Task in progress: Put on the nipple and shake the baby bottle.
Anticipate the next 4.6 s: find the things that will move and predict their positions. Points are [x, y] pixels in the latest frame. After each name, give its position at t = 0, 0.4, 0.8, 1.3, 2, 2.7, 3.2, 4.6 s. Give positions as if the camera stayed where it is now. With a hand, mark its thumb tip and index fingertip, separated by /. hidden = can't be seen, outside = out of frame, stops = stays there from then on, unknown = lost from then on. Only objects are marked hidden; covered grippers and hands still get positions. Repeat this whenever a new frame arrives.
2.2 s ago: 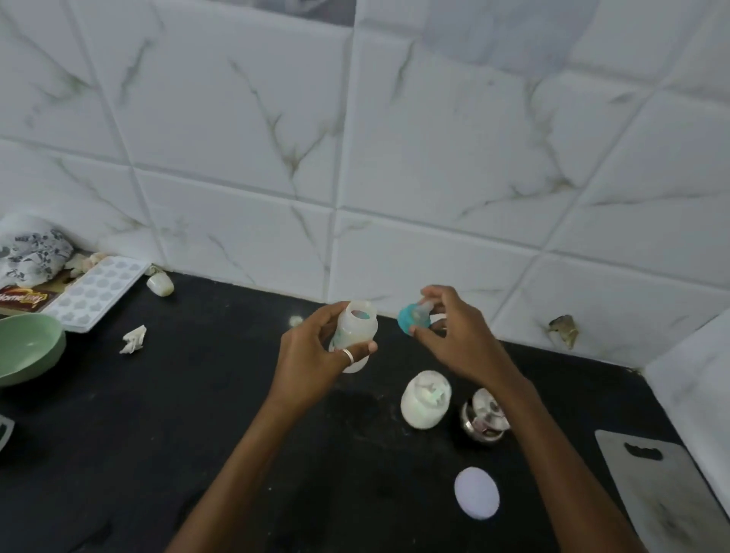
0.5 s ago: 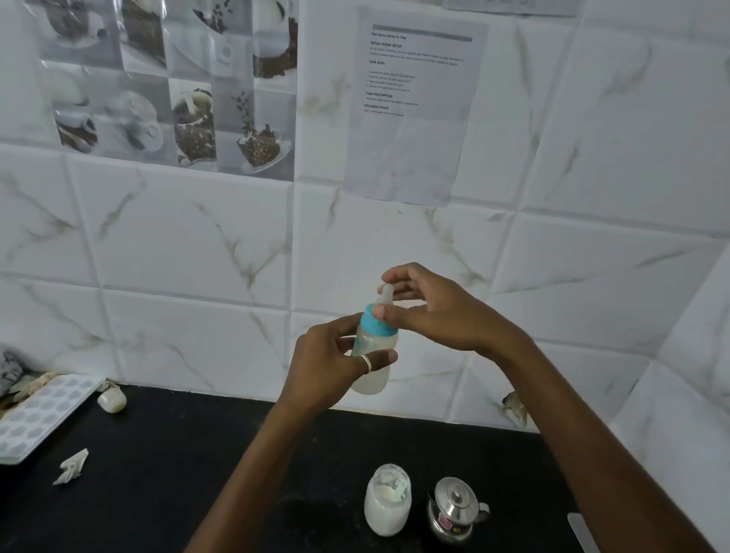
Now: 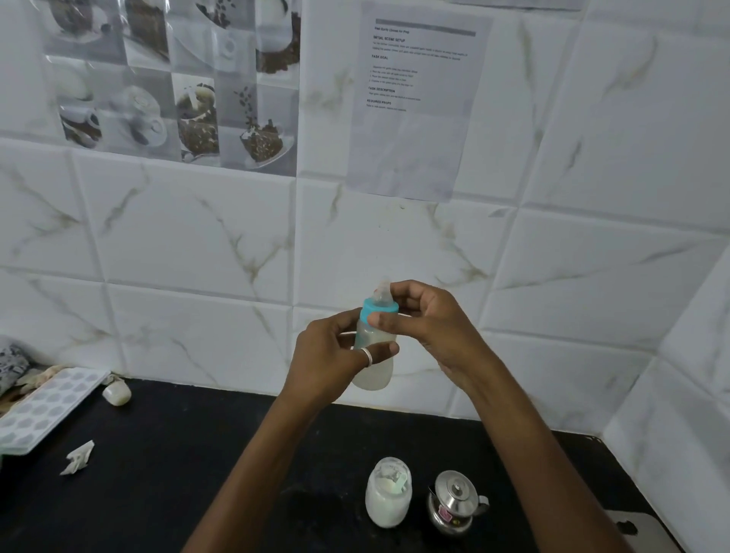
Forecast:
clear baby bottle: [374, 353] [376, 358] [384, 356] [385, 357] [386, 345] [387, 340] stops
bottle nipple with blue ring: [380, 308] [382, 313] [389, 310] [390, 311] [390, 303] [391, 292] stops
left hand: [396, 343]/[378, 312] [396, 348]/[383, 318] [401, 347]/[393, 315] [400, 346]/[397, 315] [400, 335]/[388, 302] [400, 323]/[392, 305] [404, 324]/[388, 295] [410, 325]/[388, 292]
right hand: [372, 318]/[377, 294] [377, 315]/[386, 291] [390, 319]/[384, 293] [377, 317]/[394, 289] [380, 307]/[397, 288] [389, 300]/[392, 273] [382, 300]/[398, 277] [373, 341]/[396, 294]

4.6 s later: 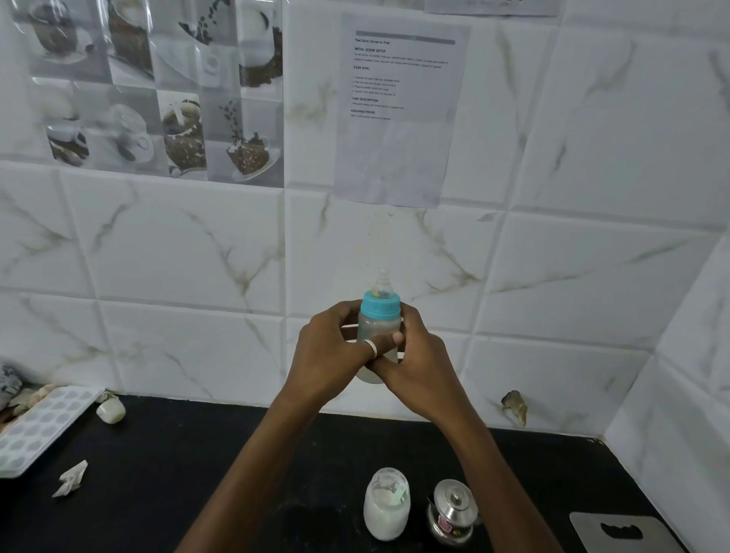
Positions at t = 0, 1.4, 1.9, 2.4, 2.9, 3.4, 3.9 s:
clear baby bottle: [378, 348] [434, 288] [433, 277] [386, 306] [404, 295] [454, 260] [421, 269]
bottle nipple with blue ring: [381, 302] [472, 257] [478, 254] [417, 266] [437, 257] [502, 245] [469, 241]
left hand: [396, 334]/[375, 301] [340, 301]/[349, 306] [319, 301]/[331, 308] [328, 303]/[339, 308] stops
right hand: [360, 351]/[383, 303] [443, 265]/[452, 262] [444, 260]/[440, 256] [393, 279]/[400, 270] [417, 273]/[419, 258] [475, 243]/[460, 242] [442, 250]/[435, 246]

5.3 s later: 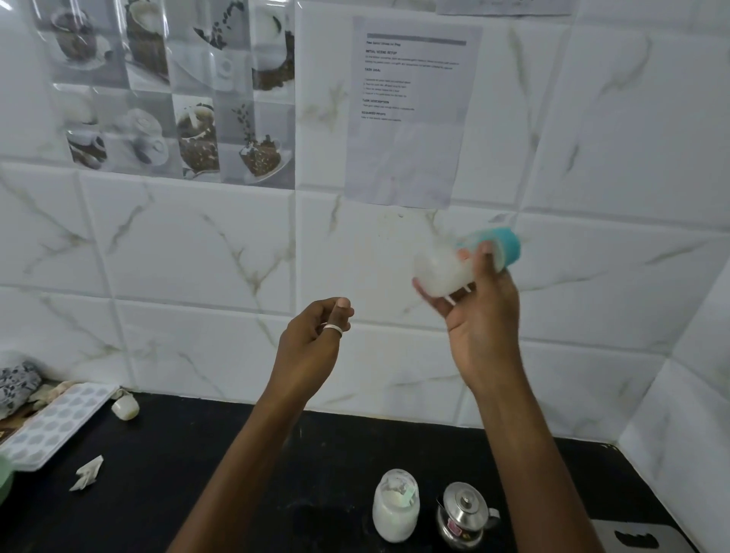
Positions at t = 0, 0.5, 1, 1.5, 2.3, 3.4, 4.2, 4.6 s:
clear baby bottle: [453, 266] [434, 269] [398, 294] [443, 267] [455, 262] [429, 266] [439, 255] [451, 248]
bottle nipple with blue ring: [503, 245] [484, 248] [435, 251] [491, 240] [505, 241] [474, 238] [489, 229] [505, 227]
right hand: [481, 246]/[465, 241] [453, 251]/[443, 250] [411, 266]/[413, 256] [470, 246]/[456, 242] [482, 240]/[463, 240] [457, 242]/[444, 241] [460, 235]/[453, 231] [472, 230]/[454, 225]

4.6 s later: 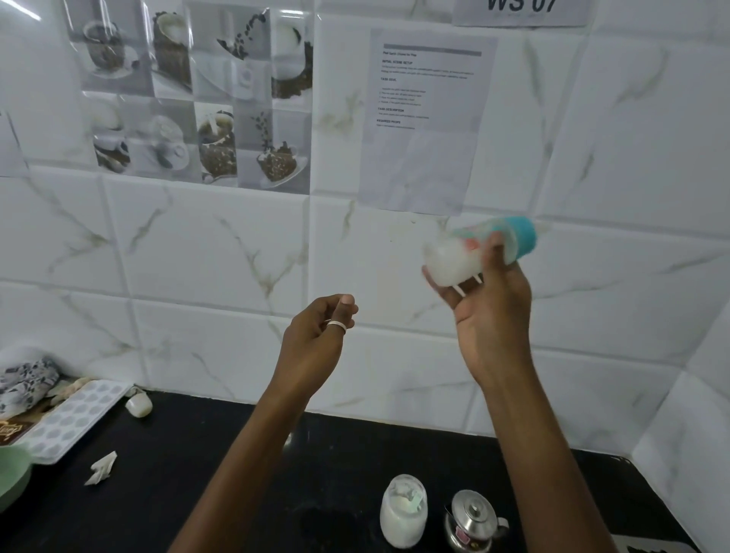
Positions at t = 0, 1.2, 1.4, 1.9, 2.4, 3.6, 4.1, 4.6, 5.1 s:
clear baby bottle: [465, 254] [440, 268] [459, 265] [465, 258] [424, 291] [463, 266] [453, 267] [434, 281] [464, 268]
bottle nipple with blue ring: [520, 235] [489, 242] [511, 241] [523, 238] [462, 250] [514, 242] [507, 242] [478, 249] [520, 255]
right hand: [487, 238]/[469, 232] [459, 251]/[452, 244] [483, 247]/[471, 239] [487, 241]/[475, 235] [441, 271]/[435, 252] [492, 247]/[475, 237] [476, 251]/[470, 243] [459, 254]/[451, 247] [484, 253]/[474, 247]

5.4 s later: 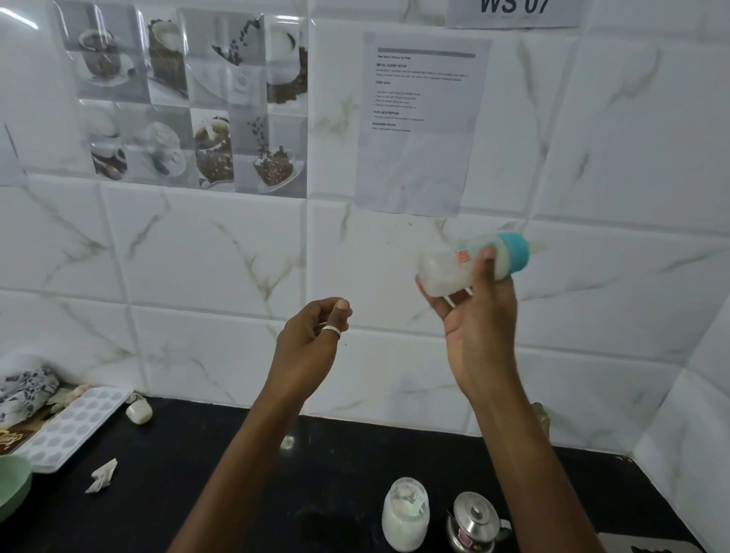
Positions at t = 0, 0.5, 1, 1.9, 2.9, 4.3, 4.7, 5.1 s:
clear baby bottle: [459, 267] [391, 312] [453, 274] [397, 317] [406, 354] [422, 409] [360, 444] [345, 493]
bottle nipple with blue ring: [514, 252] [429, 267] [505, 253] [431, 271] [409, 309] [424, 366] [361, 408] [348, 466]
left hand: [339, 299]/[347, 300] [342, 308]/[352, 301] [344, 301]/[352, 304] [344, 301]/[352, 305] [403, 332]/[399, 309] [433, 400]/[416, 362] [366, 438]/[355, 400] [345, 499]/[343, 456]
right hand: [481, 253]/[466, 244] [404, 287]/[403, 272] [477, 255]/[461, 245] [413, 296]/[410, 277] [390, 340]/[414, 301] [409, 405]/[425, 356] [345, 444]/[366, 402] [337, 500]/[353, 457]

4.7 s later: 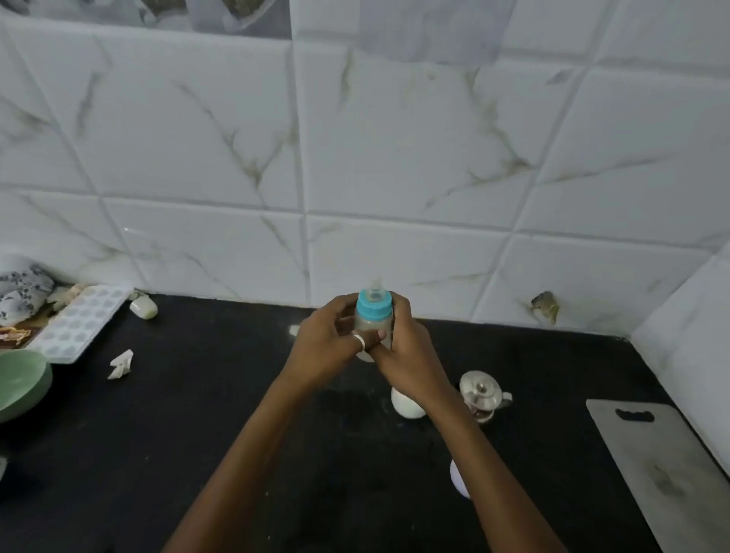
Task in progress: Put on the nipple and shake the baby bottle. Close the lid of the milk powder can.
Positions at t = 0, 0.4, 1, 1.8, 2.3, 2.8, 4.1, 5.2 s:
clear baby bottle: [373, 336] [357, 377] [347, 395] stops
bottle nipple with blue ring: [374, 301] [359, 355] [348, 374] [352, 380] stops
round pale lavender lid: [461, 478] [461, 478] [461, 478] [461, 478] [461, 478] [469, 475] [455, 402] [413, 382]
left hand: [380, 331]/[367, 293] [357, 383]/[354, 346] [343, 403]/[344, 368] [342, 408]/[328, 375] [409, 478]/[392, 444] [438, 512]/[415, 471] [428, 421]/[389, 369] [427, 411]/[410, 379]
right hand: [358, 337]/[378, 295] [349, 384]/[363, 347] [339, 400]/[351, 368] [353, 417]/[379, 378] [438, 472]/[452, 443] [468, 509]/[453, 450] [456, 421]/[442, 374] [427, 399]/[396, 367]

